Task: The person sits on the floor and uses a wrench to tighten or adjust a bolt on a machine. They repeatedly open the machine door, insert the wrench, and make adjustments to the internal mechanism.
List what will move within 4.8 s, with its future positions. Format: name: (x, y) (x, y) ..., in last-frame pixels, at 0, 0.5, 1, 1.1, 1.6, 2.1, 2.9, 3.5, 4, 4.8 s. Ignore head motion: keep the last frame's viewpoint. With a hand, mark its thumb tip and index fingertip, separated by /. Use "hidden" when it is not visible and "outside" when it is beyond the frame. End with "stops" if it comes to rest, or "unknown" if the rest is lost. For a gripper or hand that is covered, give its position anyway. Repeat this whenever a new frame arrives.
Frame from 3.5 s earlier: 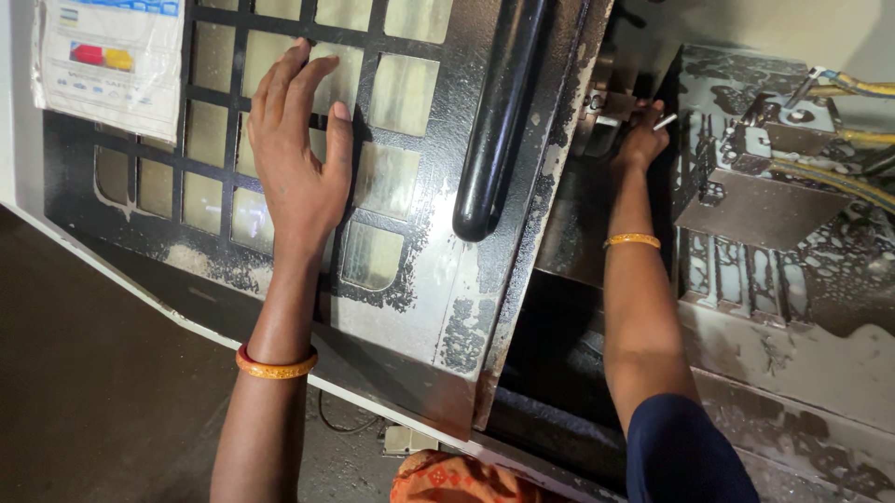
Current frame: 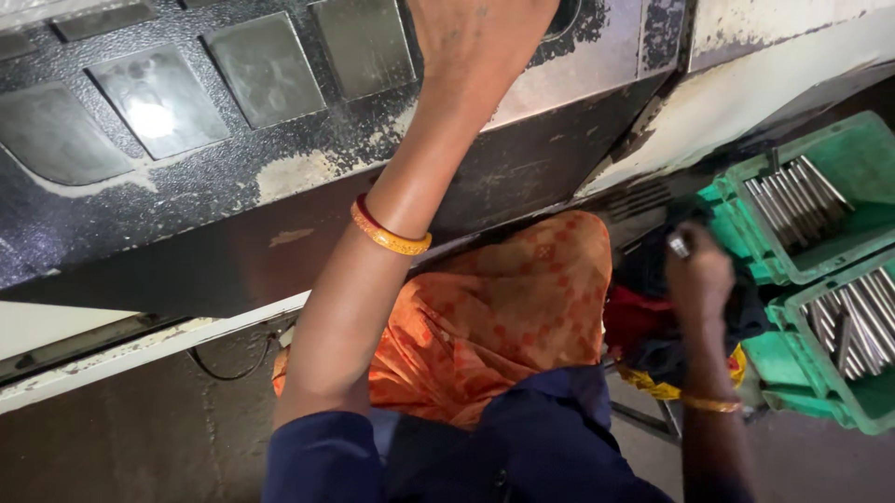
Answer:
short machined steel rod: (680, 247) (777, 165) (668, 210) (644, 219) (513, 273) (477, 271) (425, 318) stops
small flat metal snap gauge: hidden hidden (708, 149) (638, 172) (479, 298) (418, 310) (395, 312) (401, 313) (386, 308) (394, 306)
right hand: (674, 240)/(683, 226) (766, 163)/(777, 163) (726, 144)/(728, 145) (661, 180)/(656, 178) (485, 279)/(483, 278) (482, 239)/(472, 246) (423, 325)/(423, 324) (422, 320)/(429, 327) (424, 322)/(418, 317) (421, 324)/(419, 312)

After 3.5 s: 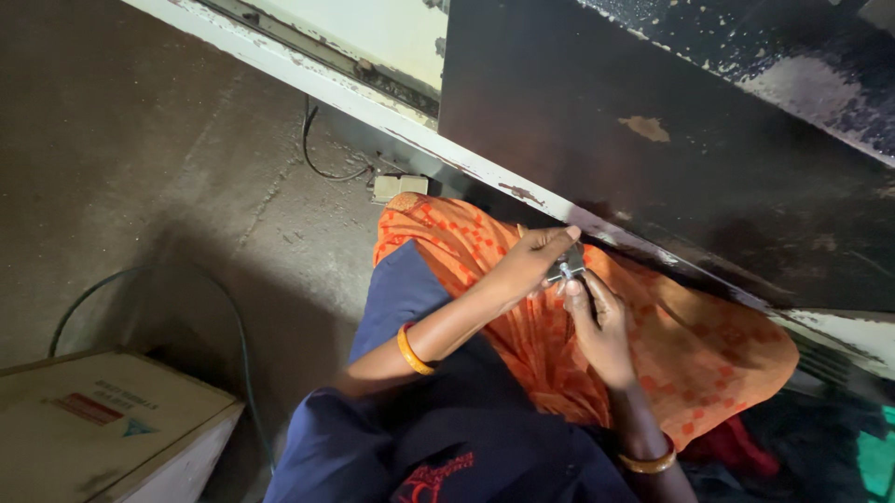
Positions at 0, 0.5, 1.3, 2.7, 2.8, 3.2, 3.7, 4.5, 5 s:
short machined steel rod: (575, 284) (581, 284) (571, 281) (572, 286) (574, 287) (683, 323) (775, 274) (618, 322) (618, 317)
small flat metal snap gauge: (565, 263) (552, 246) (555, 250) (563, 265) (565, 262) (526, 241) (536, 257) (532, 263) (534, 265)
left hand: (575, 229)/(572, 264) (556, 214)/(553, 250) (560, 220)/(563, 250) (571, 232)/(566, 267) (567, 231)/(566, 265) (525, 207)/(531, 240) (541, 224)/(534, 261) (536, 231)/(536, 266) (542, 233)/(539, 264)
right hand: (571, 283)/(564, 293) (580, 288)/(572, 278) (563, 285)/(569, 274) (557, 286)/(551, 284) (553, 282)/(550, 288) (647, 318)/(656, 307) (770, 256)/(773, 268) (603, 299)/(579, 272) (601, 296)/(579, 272)

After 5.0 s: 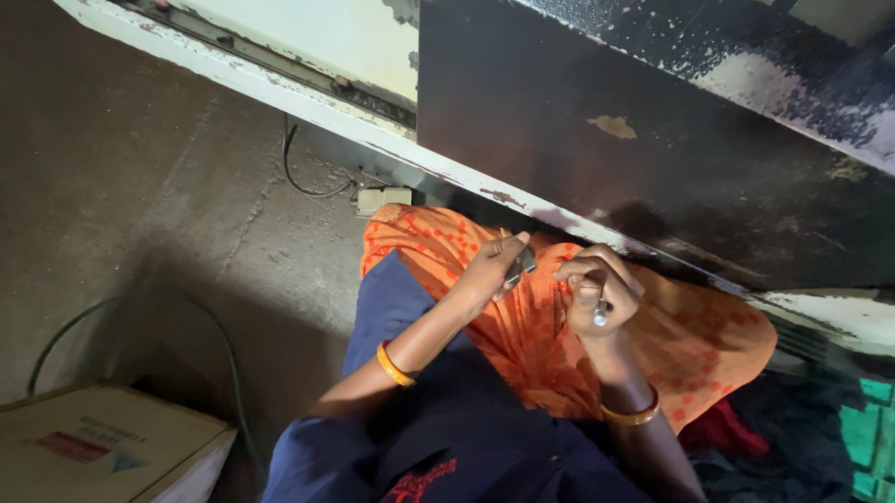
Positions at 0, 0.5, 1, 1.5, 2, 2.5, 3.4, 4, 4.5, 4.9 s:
short machined steel rod: (601, 307) (587, 294) (584, 292) (590, 296) (596, 294) (589, 288) (600, 285) (588, 279) (587, 296) (584, 310)
small flat metal snap gauge: (519, 265) (516, 327) (520, 332) (519, 337) (510, 317) hidden hidden hidden (526, 319) (521, 322)
left hand: (525, 234)/(524, 264) (569, 296)/(571, 315) (572, 305)/(573, 314) (574, 307)/(584, 314) (560, 315)/(569, 288) (557, 317)/(584, 301) (567, 321)/(587, 294) (560, 306)/(584, 281) (571, 309)/(591, 288) (569, 317)/(587, 304)
right hand: (584, 288)/(562, 268) (566, 254)/(574, 264) (566, 253)/(574, 267) (565, 255)/(568, 264) (571, 260)/(565, 265) (577, 253)/(564, 269) (577, 249)/(567, 269) (576, 245)/(565, 265) (563, 267)/(561, 273) (550, 292)/(567, 275)

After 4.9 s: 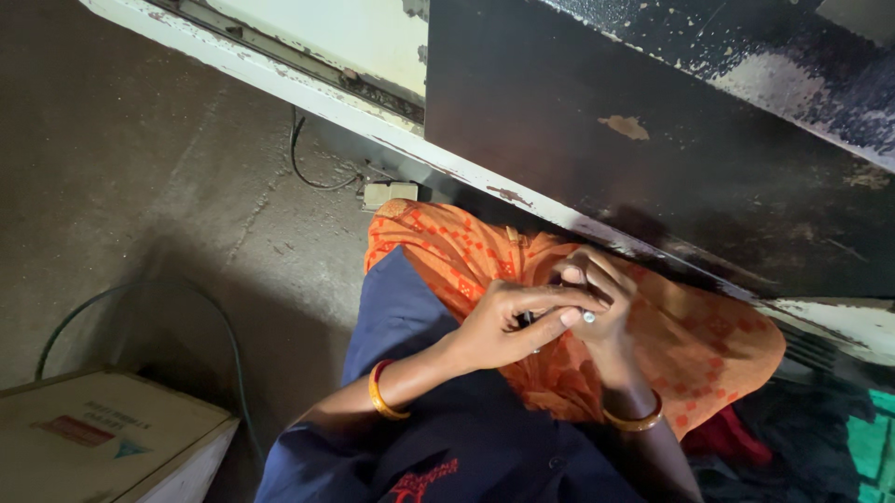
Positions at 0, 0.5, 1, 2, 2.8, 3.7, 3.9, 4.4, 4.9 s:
small flat metal snap gauge: (524, 321) (529, 316) (533, 324) (532, 320) (535, 322) (540, 343) (542, 341) (535, 319) (536, 316)
left hand: (573, 318)/(592, 305) (574, 313)/(589, 311) (583, 329)/(589, 310) (577, 311)/(579, 306) (583, 323)/(590, 314) (581, 306)/(581, 311) (582, 308)/(587, 308) (579, 312)/(586, 306) (580, 309)/(574, 310)
right hand: (555, 292)/(573, 275) (546, 278)/(569, 272) (560, 271)/(572, 268) (537, 284)/(559, 279) (544, 288)/(570, 270) (558, 268)/(574, 272) (552, 271)/(574, 272) (555, 271)/(572, 271) (542, 277)/(565, 268)

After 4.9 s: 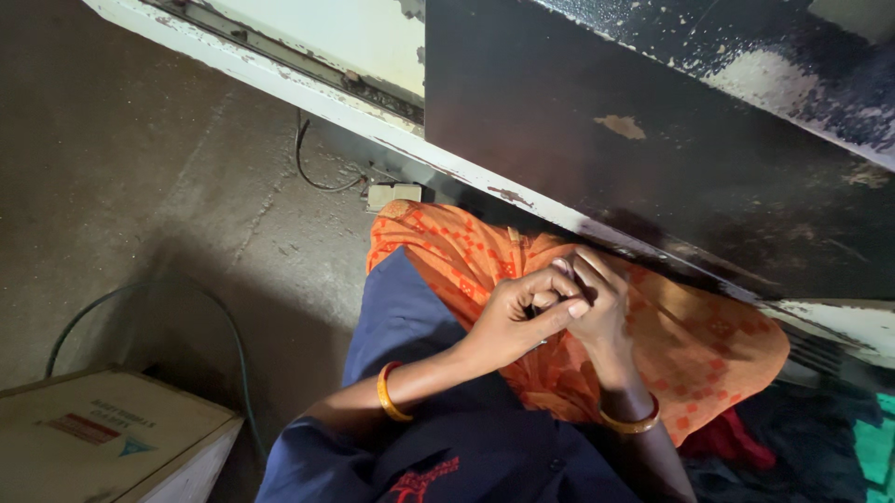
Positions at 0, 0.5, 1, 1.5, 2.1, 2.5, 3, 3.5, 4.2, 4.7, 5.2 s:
short machined steel rod: hidden hidden (586, 306) (555, 272) (585, 283) (593, 291) (595, 292) (584, 289) (569, 302) (564, 287) (565, 304)
small flat metal snap gauge: (533, 316) (532, 316) (532, 321) (497, 310) (508, 322) (521, 329) (518, 327) (516, 325) (521, 335) (525, 330) (524, 316)
left hand: (577, 309)/(571, 310) (577, 312)/(575, 310) (581, 321)/(590, 297) (537, 263)/(552, 248) (541, 269)/(565, 252) (558, 288)/(576, 268) (555, 289)/(573, 273) (554, 280)/(571, 265) (558, 295)/(586, 282) (562, 295)/(578, 281) (571, 318)/(587, 293)
right hand: (540, 277)/(563, 268) (536, 274)/(561, 268) (558, 268)/(567, 274) (553, 292)/(559, 269) (587, 300)/(604, 280) (600, 295)/(620, 288) (606, 296)/(622, 295) (585, 302)/(604, 285) (590, 304)/(558, 315) (566, 309)/(576, 294) (571, 300)/(590, 279)

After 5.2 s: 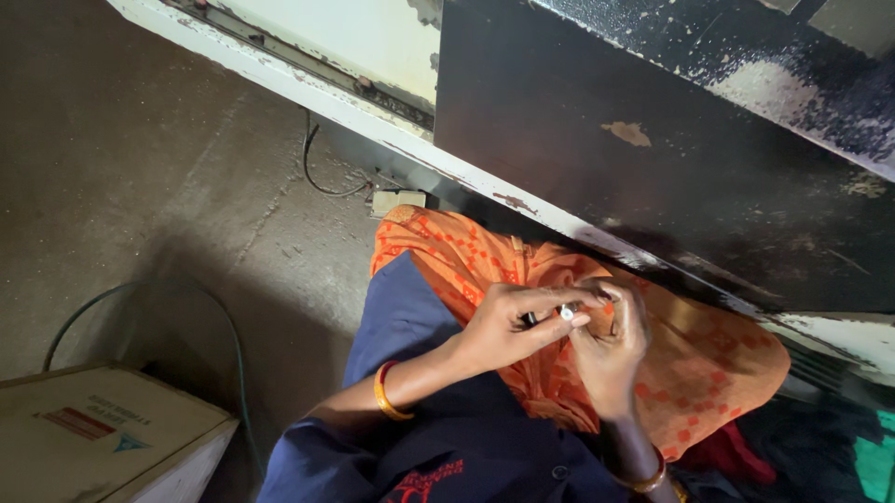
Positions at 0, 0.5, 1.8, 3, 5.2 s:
short machined steel rod: (568, 310) (573, 303) (587, 292) (587, 292) hidden
small flat metal snap gauge: (527, 320) (536, 330) (539, 328) (539, 328) (564, 292)
left hand: (574, 323)/(590, 299) (576, 331)/(599, 313) (580, 327)/(601, 314) (581, 327)/(594, 321) (554, 278)/(572, 276)
right hand: (573, 308)/(593, 287) (575, 306)/(586, 284) (594, 305)/(607, 285) (582, 298)/(602, 285) unknown

